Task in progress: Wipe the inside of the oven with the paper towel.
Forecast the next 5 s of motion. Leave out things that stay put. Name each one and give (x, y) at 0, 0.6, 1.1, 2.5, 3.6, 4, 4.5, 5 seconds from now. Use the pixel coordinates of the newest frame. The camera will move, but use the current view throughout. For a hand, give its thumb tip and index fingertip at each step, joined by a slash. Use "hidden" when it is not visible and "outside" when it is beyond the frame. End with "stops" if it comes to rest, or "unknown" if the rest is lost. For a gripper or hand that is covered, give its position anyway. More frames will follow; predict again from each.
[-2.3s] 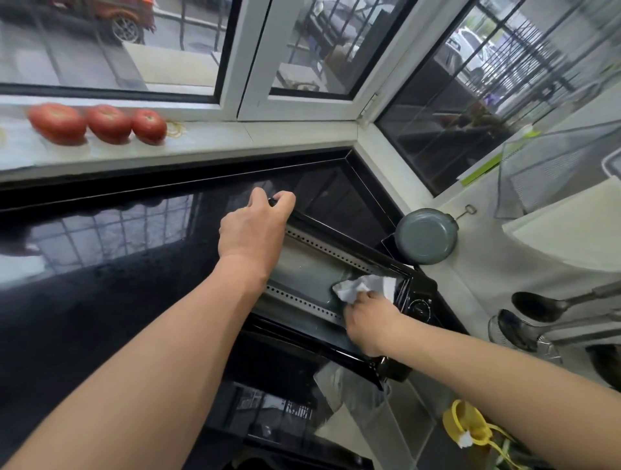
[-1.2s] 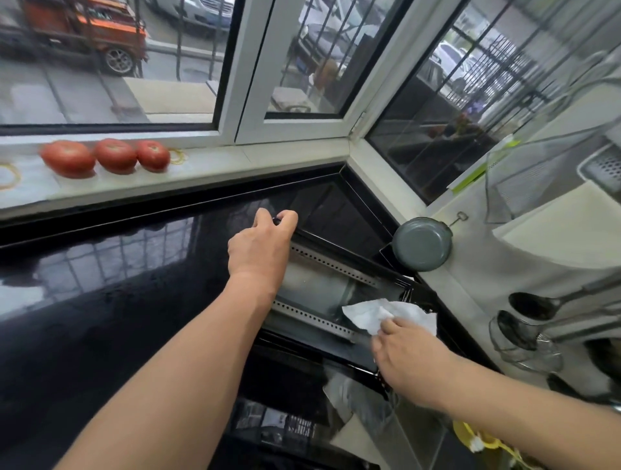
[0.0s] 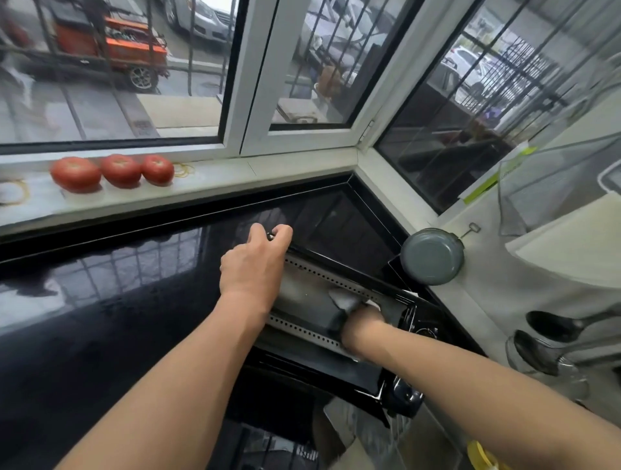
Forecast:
black toaster oven: (320, 310) (323, 310) (322, 307) (336, 310) (338, 310) stops
white paper towel: (353, 302) (363, 306) (369, 303) (362, 288) (355, 298) (359, 296) (363, 294) (364, 296)
right hand: (357, 339)/(354, 330) (363, 351)/(364, 340) (367, 347)/(363, 332) (374, 287)/(380, 281) (342, 289)/(347, 282) (342, 283)/(354, 277) (347, 284)/(356, 278) (345, 287)/(357, 288)

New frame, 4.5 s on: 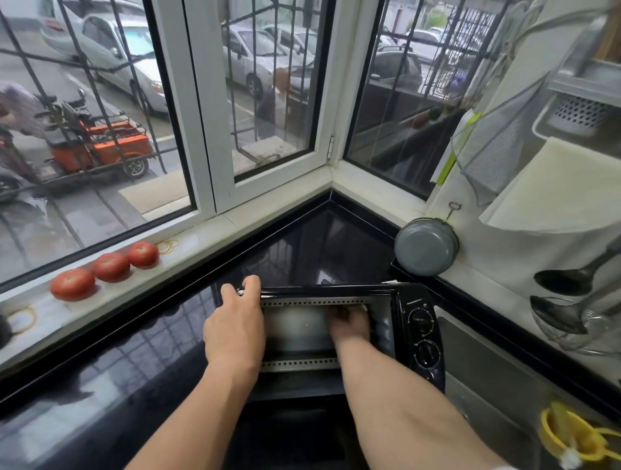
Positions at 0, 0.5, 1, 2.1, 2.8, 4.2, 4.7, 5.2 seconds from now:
white paper towel: (359, 309) (360, 311) hidden (336, 340) hidden (354, 340) (350, 341) (352, 349)
right hand: (341, 304)/(347, 296) (340, 308)/(350, 306) (270, 312)/(264, 310) (343, 347)/(343, 343) (336, 336)/(338, 329) (377, 373)/(366, 363) (376, 377)/(360, 358) (374, 376)/(360, 363)

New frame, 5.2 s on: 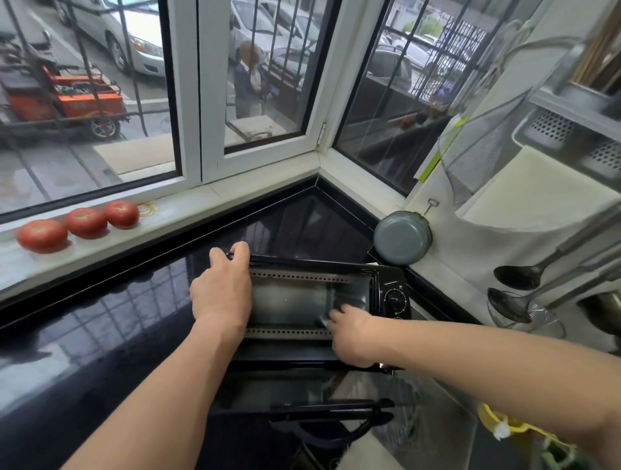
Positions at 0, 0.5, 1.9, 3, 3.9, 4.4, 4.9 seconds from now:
black toaster oven: (312, 310) (306, 314) (312, 314) (309, 316) (299, 335) (252, 302) (250, 276)
white paper towel: (328, 322) (253, 357) (331, 302) (340, 368) (329, 367) (325, 335) (332, 345)
left hand: (224, 279)/(233, 254) (224, 287)/(230, 264) (223, 289)/(231, 261) (223, 297)/(231, 270) (220, 323)/(231, 295) (182, 326)/(176, 283) (214, 323)/(196, 274)
right hand: (347, 347)/(334, 336) (265, 366)/(252, 355) (345, 316)/(337, 316) (357, 403)/(344, 411) (289, 388)/(309, 381) (312, 387)/(319, 343) (338, 380)/(334, 346)

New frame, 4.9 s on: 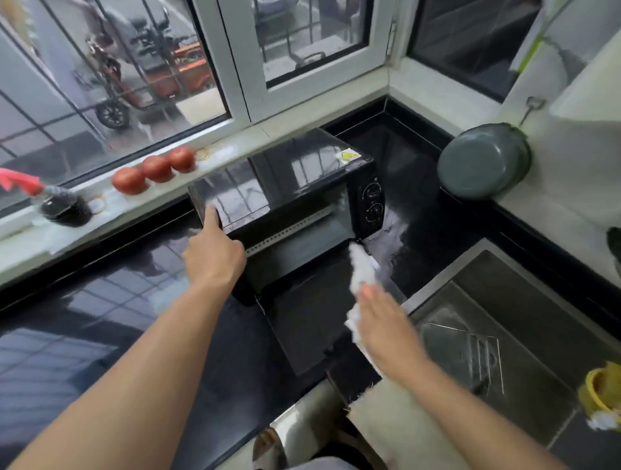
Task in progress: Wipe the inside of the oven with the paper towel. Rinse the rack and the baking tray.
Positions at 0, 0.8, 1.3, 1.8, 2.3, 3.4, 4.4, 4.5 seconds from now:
black toaster oven: (289, 213) (307, 219) (297, 216) stops
white paper towel: (361, 286) (274, 357) (337, 457) (351, 323) outside outside outside outside
left hand: (224, 251)/(211, 207) (248, 259)/(232, 204) (325, 420)/(331, 381) (320, 314)/(331, 295) (469, 408)/(487, 412) (610, 438)/outside (514, 417)/(510, 439) outside/(503, 449)
right hand: (364, 321)/(363, 287) (296, 368)/(280, 357) (377, 420)/(378, 407) outside/(462, 461) outside/(526, 429) outside outside outside

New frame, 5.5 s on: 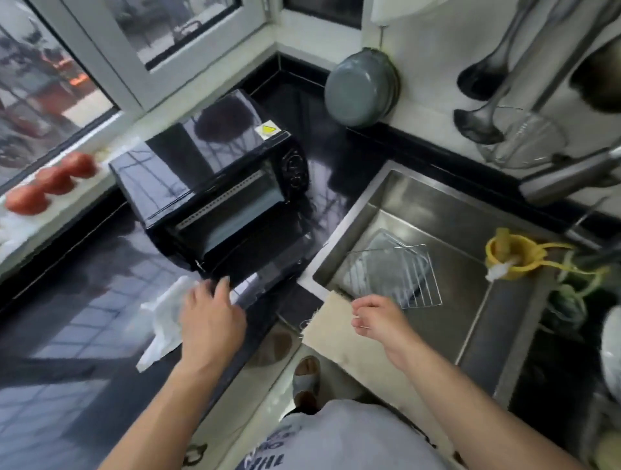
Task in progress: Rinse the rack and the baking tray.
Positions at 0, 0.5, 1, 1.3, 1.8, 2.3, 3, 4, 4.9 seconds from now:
white paper towel: (167, 318) (177, 312) (187, 306) (192, 302) stops
wire oven rack: (393, 277) (393, 277) (404, 262) (427, 250) (431, 250) (432, 260) (435, 275) (427, 268) (430, 274)
pull-out faucet spray head: (563, 178) (563, 178) (563, 178) (563, 178) (565, 178) (501, 235) (486, 201) (531, 223) (488, 208)
right hand: (360, 313)/(351, 309) (517, 276)/(520, 261) (556, 235)/(615, 226) (543, 242)/(574, 215) (591, 170)/(598, 144) (487, 240)/(502, 216) (465, 203)/(493, 187) (502, 227)/(533, 209) (458, 206)/(484, 195)

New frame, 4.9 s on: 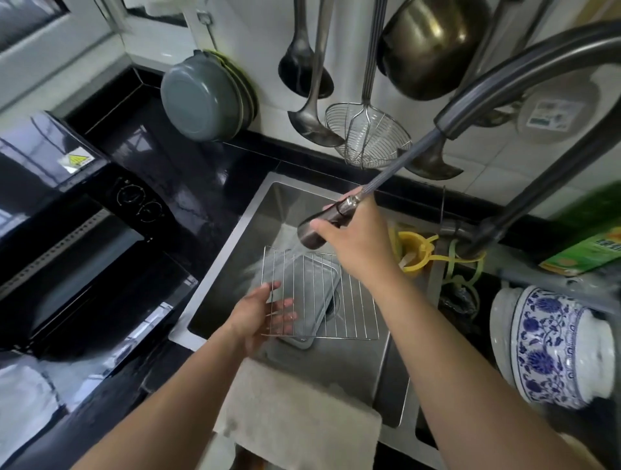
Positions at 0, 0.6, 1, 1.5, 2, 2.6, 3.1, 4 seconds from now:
wire oven rack: (320, 295) (321, 295) (321, 283) (316, 284) (272, 258) (281, 282) (305, 326) (306, 341)
pull-out faucet spray head: (326, 223) (356, 215) (395, 252) (364, 247) (397, 183) stops
thin metal faucet lever: (442, 206) (442, 206) (442, 206) (442, 206) (455, 183) (457, 207) stops
left hand: (267, 283)/(281, 285) (268, 281)/(283, 285) (265, 273)/(280, 276) (265, 268)/(279, 269) (271, 222)/(278, 225) (263, 302)/(268, 285) (223, 295)/(244, 303) (156, 419)/(173, 403)
right hand: (311, 221)/(338, 203) (338, 214)/(366, 193) (376, 255)/(404, 232) (342, 248)/(363, 223) (436, 226)/(437, 215) (408, 324)/(406, 308) (394, 331)/(377, 331) (363, 393)/(362, 370)

